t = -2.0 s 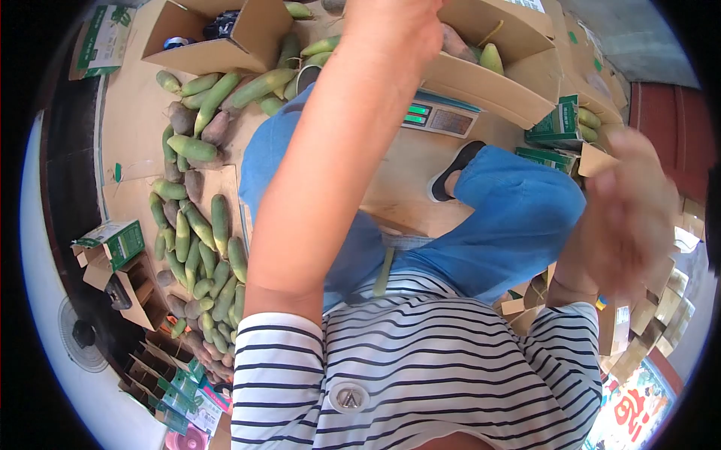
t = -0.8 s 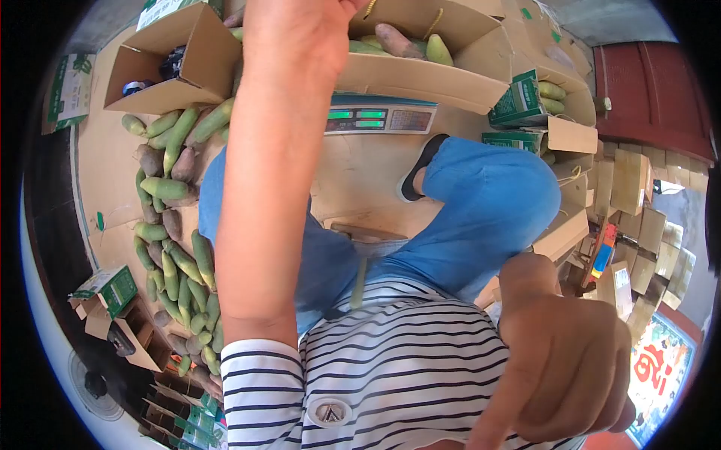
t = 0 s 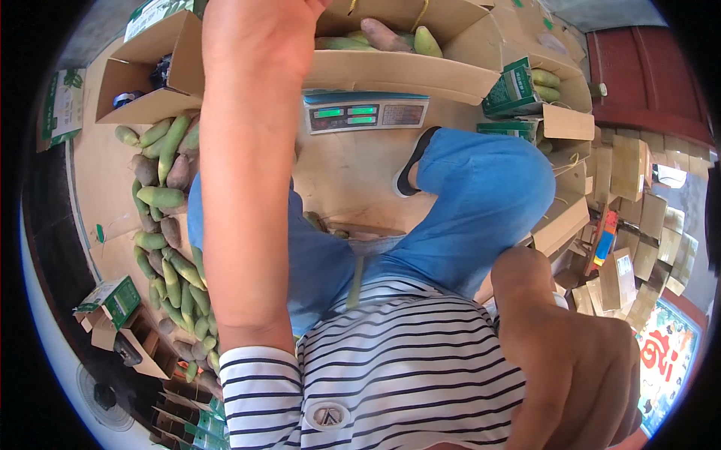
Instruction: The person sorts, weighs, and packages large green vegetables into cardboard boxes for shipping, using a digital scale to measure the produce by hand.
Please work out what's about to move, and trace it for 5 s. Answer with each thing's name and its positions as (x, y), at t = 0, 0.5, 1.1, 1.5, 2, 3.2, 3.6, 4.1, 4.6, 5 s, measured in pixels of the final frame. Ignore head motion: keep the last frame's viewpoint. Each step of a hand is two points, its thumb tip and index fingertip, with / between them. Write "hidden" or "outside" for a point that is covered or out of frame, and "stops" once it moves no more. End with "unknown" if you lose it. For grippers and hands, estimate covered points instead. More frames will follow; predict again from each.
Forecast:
green and white printed empty carton: hidden hidden hidden (607, 299) (607, 299) (594, 75) outside outside stops
right hand: (625, 437)/(568, 423) (621, 427)/(557, 415) (641, 154)/(586, 159) (479, 117)/(482, 106) (499, 111)/(501, 105) (640, 128)/(632, 117) outside (528, 7)/(519, 0) (550, 68)/(533, 53) (472, 115)/(471, 101)

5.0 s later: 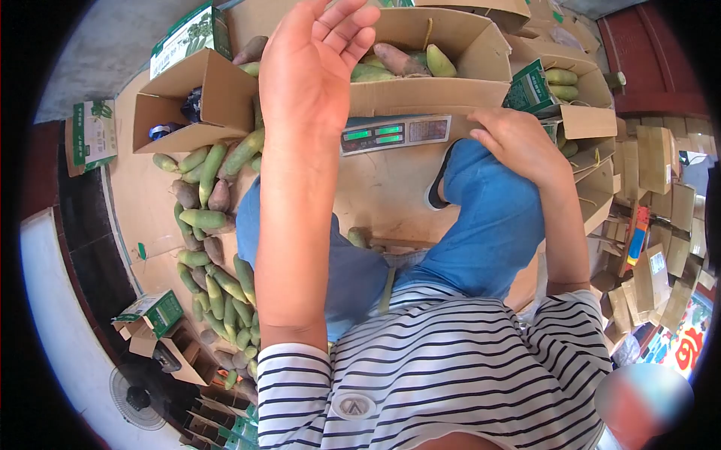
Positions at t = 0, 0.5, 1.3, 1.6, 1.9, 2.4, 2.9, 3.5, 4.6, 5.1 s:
green and white printed empty carton: hidden hidden (708, 239) (708, 239) (618, 123) (617, 38) outside outside (238, 23) (255, 23)
left hand: (311, 0)/outside (305, 1)/outside (314, 6)/outside (326, 6)/outside outside (378, 6)/(389, 4) (419, 30)/(424, 19) (402, 128)/(394, 63) (421, 103)/(402, 34) (310, 108)/(247, 32)
right hand: (479, 132)/(478, 119) (476, 134)/(478, 120) (475, 135)/(480, 124) (488, 124)/(488, 106) (652, 143)/(665, 145) (661, 114)/(657, 107) outside outside (296, 6)/(300, 2) (293, 31)/(293, 26)

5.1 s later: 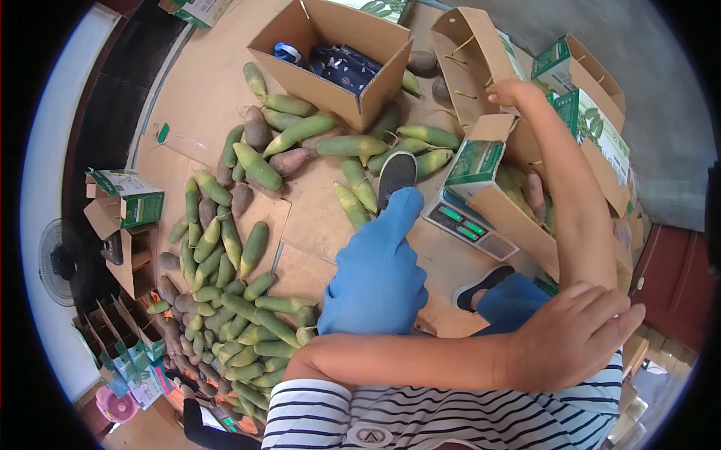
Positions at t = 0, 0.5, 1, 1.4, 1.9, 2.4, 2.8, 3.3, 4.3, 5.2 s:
green and white printed empty carton: (475, 65) (485, 59) (530, 75) (538, 81) (571, 108) (571, 108) (571, 108) (571, 108) (571, 108) hidden
large printed carton with open flaps: hidden hidden (644, 381) (644, 381) (644, 381) (611, 344) (656, 298) (614, 117) (594, 131) (594, 131)
left hand: (608, 342)/(637, 303) (606, 343)/(628, 300) (603, 343)/(628, 305) (606, 338)/(633, 299) (588, 342)/(608, 319) (554, 315)/(565, 304) (559, 313)/(569, 301) (564, 302)/(578, 288) (546, 306)/(553, 289) (548, 321)/(564, 300)
right hand: (491, 101)/(489, 94) (511, 88)/(512, 87) (556, 120)/(558, 105) (565, 119)/(566, 111) (546, 182)/(556, 138) (619, 358)/(635, 361) (652, 334)/(657, 329) (612, 157)/(610, 151) (628, 259)/(605, 228) (551, 282)/(541, 269)

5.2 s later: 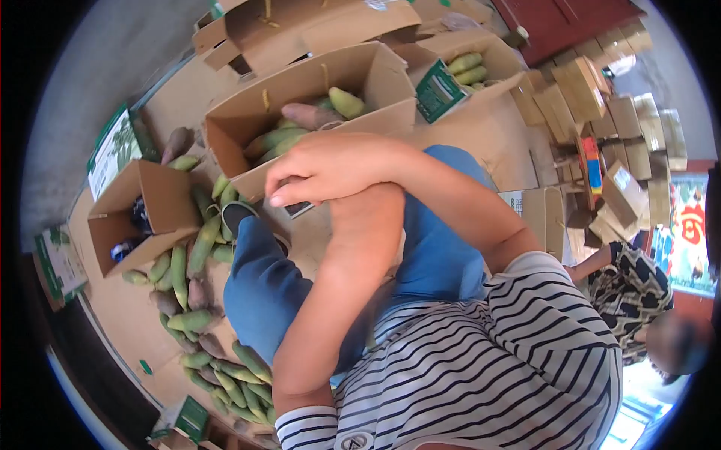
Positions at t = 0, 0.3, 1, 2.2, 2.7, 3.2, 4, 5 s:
green carton filled with green radishes: (464, 77) (464, 77) (470, 80) (493, 124) (524, 229) (545, 215) stops
green and white printed empty carton: hidden hidden hidden hidden hidden hidden (649, 152) (490, 149)
left hand: (388, 193)/(380, 159) (398, 189)/(391, 157) (384, 182)/(373, 153) (379, 169)/(368, 146) (378, 176)/(370, 150) (377, 181)/(365, 156) (372, 187)/(354, 168) (365, 184)/(348, 159)
right hand: (278, 203)/(282, 196) (293, 190)/(296, 176) (495, 93)/(495, 94) (520, 152)/(522, 159) (540, 257)/(539, 259) (528, 182)/(529, 173) (502, 173)/(502, 152) (469, 174)/(473, 171)

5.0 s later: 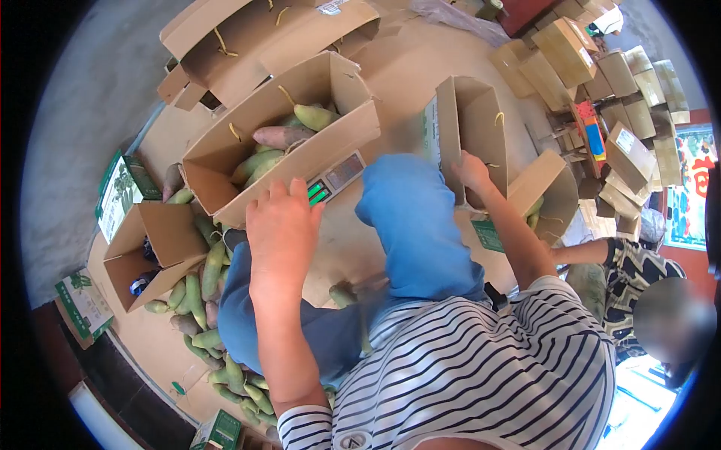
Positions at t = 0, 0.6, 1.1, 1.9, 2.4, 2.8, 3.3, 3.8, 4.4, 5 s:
green and white printed empty carton: (467, 135) (446, 63) (416, 47) (408, 36) (402, 33) stops
green and white printed empty carton: hidden hidden hidden hidden hidden hidden hidden hidden (568, 153) (498, 150)
left hand: (314, 208)/(294, 187) (315, 206)/(295, 180) (317, 204)/(298, 174) (326, 202)/(307, 172) (329, 195)/(312, 167) (345, 218)/(339, 201) (376, 232)/(367, 221) (368, 231)/(360, 218) (361, 228)/(355, 217) (352, 227)/(342, 216)
right hand: (452, 165)/(457, 160) (442, 72)/(446, 71) (410, 71)/(417, 71) (406, 39)/(408, 31) (402, 48)/(404, 36) (416, 136)/(411, 139) (387, 159)/(376, 158) (386, 140)/(375, 150) (385, 140)/(375, 150) (508, 131)/(519, 115)

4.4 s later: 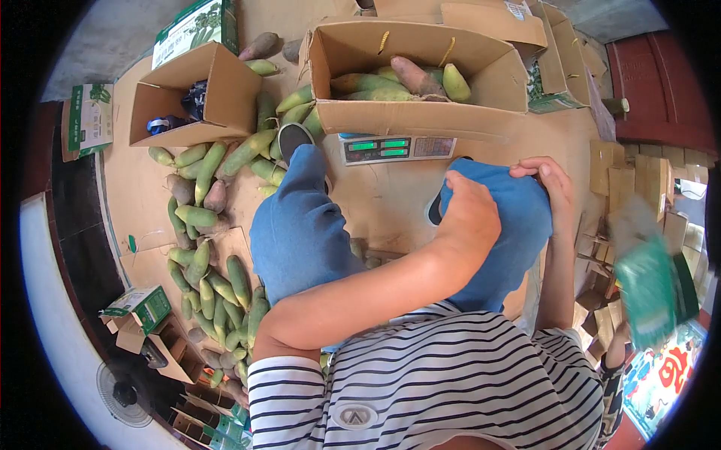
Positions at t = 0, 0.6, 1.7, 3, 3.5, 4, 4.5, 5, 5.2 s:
green and white printed empty carton: (651, 276) (592, 231) (570, 161) (575, 183) (568, 108) stops
left hand: (471, 217)/(469, 204) (470, 213)/(471, 197) (476, 207)/(477, 186) (469, 206)/(474, 179) (467, 205)/(474, 171) (465, 202)/(473, 166) (460, 197)/(461, 168) (436, 71)/(412, 24) (356, 34)/(321, 5)
right hand: (545, 165)/(524, 163) (599, 221)/(613, 215) (536, 131)/(539, 118) (559, 176)/(558, 175) (551, 82)/(547, 88) (562, 96)/(563, 94) (484, 242)/(478, 240) (509, 230)/(501, 228) (534, 199)/(526, 195)

